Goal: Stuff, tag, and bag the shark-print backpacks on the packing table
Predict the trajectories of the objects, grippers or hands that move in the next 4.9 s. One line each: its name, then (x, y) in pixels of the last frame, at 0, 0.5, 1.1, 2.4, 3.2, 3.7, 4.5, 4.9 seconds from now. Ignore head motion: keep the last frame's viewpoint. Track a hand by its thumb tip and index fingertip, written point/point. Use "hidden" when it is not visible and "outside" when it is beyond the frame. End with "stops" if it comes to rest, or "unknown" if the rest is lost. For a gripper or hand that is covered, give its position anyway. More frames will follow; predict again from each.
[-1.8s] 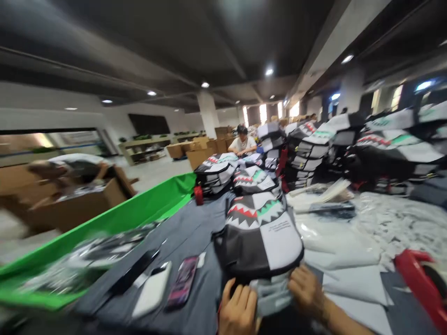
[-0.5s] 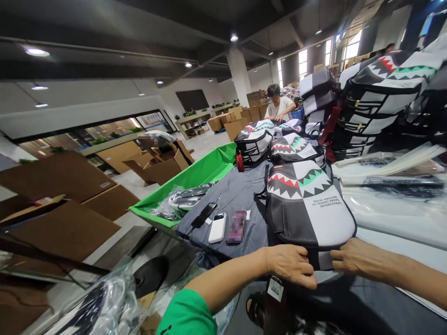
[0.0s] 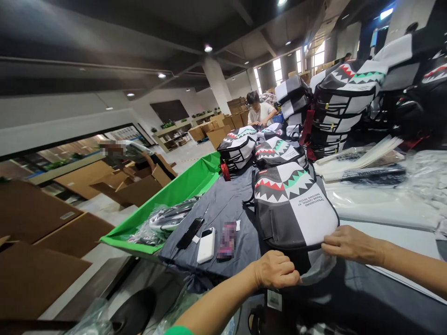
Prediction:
translucent white wrapping sheet: (318, 269) (317, 273) (315, 276) (332, 270) (312, 269) (335, 268) (338, 256) (339, 251)
left hand: (301, 283)/(292, 277) (301, 285)/(292, 280) (300, 291)/(292, 286) (336, 281)/(327, 293) (296, 273)/(300, 269) (339, 238)/(343, 273) unknown
right hand: (326, 244)/(329, 253) (329, 246)/(332, 258) (334, 252)/(337, 262) (338, 247)/(338, 261) (325, 264)/(317, 259) (339, 261)/(330, 257) outside outside

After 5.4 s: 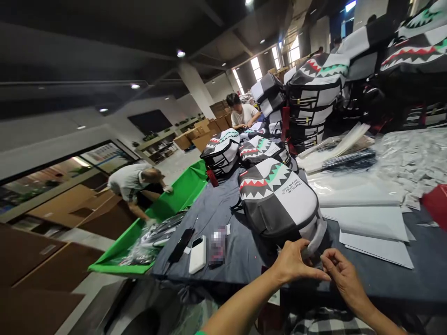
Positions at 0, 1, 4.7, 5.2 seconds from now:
black and white shark-print backpack: (278, 205) (279, 204) (274, 201) (298, 210)
translucent white wrapping sheet: (316, 240) (318, 232) (250, 269) (250, 269)
left hand: (332, 280)/(318, 252) (311, 252)/(315, 253) (246, 218)/(238, 215) (260, 235)/(266, 231)
right hand: (320, 254)/(321, 262) (311, 250)/(312, 254) unknown

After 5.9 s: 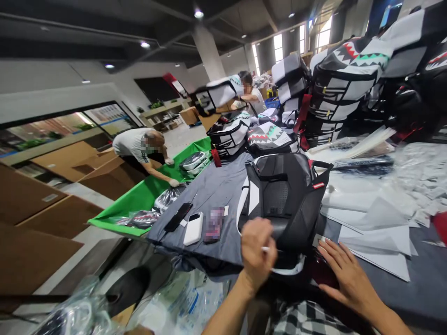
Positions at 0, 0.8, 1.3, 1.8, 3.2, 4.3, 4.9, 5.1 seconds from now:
black and white shark-print backpack: (279, 205) (274, 201) (268, 205) stops
translucent white wrapping sheet: hidden (374, 249) (373, 248) (374, 251) (415, 314) hidden (292, 255) (290, 255)
left hand: (267, 236)/(268, 221) (275, 263)/(280, 251) (337, 269)/(338, 246) (369, 268)/(367, 252) (405, 295)/(396, 259) (294, 250)/(296, 255) (310, 268)/(304, 266) (315, 273)/(306, 267)
right hand: (322, 275)/(318, 248) (381, 238)/(378, 235) (374, 245)/(377, 252) (378, 254)/(385, 264) (416, 298)/(425, 313) unknown

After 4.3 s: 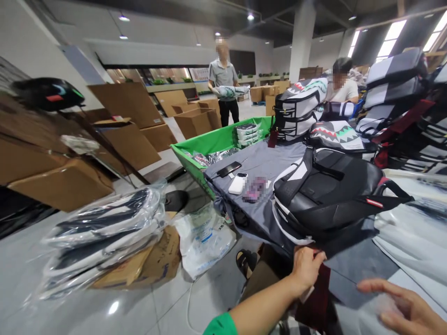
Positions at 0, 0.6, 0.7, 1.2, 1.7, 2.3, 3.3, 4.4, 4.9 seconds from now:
translucent white wrapping sheet: hidden (325, 257) (321, 256) (322, 253) (321, 254) (315, 249) (319, 248) (315, 256) (316, 256)
left hand: (326, 255)/(326, 261) (342, 282)/(330, 276) (343, 291)/(330, 279) (321, 252)/(314, 248) (313, 240)/(307, 238) (316, 247)/(314, 249) (316, 244)/(310, 245) (321, 242)/(317, 246) (321, 252)/(319, 251)

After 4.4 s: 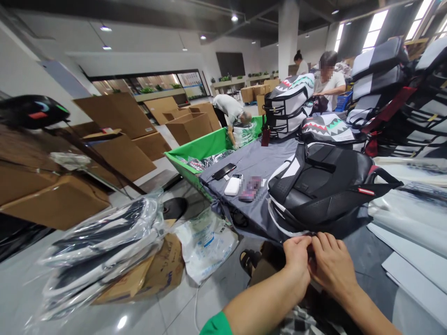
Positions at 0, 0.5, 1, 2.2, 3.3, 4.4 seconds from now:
black and white shark-print backpack: (321, 189) (320, 189) (317, 189) (310, 194) (319, 191) (326, 207)
translucent white wrapping sheet: (311, 248) (311, 247) (317, 242) (329, 266) (319, 242) (331, 263)
left hand: (315, 234)/(312, 238) (315, 243)/(314, 242) (320, 239)/(317, 233) (321, 239)/(314, 240) (318, 234)/(317, 233) (304, 258)/(303, 250)
right hand: (316, 250)/(312, 246) (315, 235)/(316, 243) (326, 233)/(328, 240) unknown

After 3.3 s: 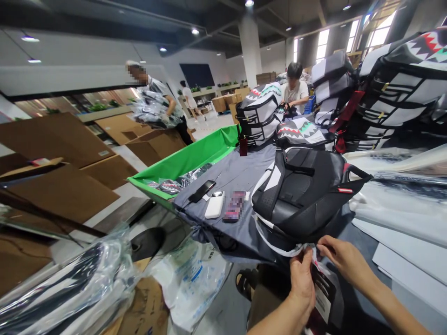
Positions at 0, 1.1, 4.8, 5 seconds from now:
black and white shark-print backpack: (303, 197) (312, 214) hidden hidden
translucent white wrapping sheet: (313, 253) (328, 273) hidden hidden
left hand: (310, 246)/(309, 242) (301, 278)/(299, 266) unknown
right hand: (317, 246)/(317, 252) (333, 267)/(333, 273) unknown

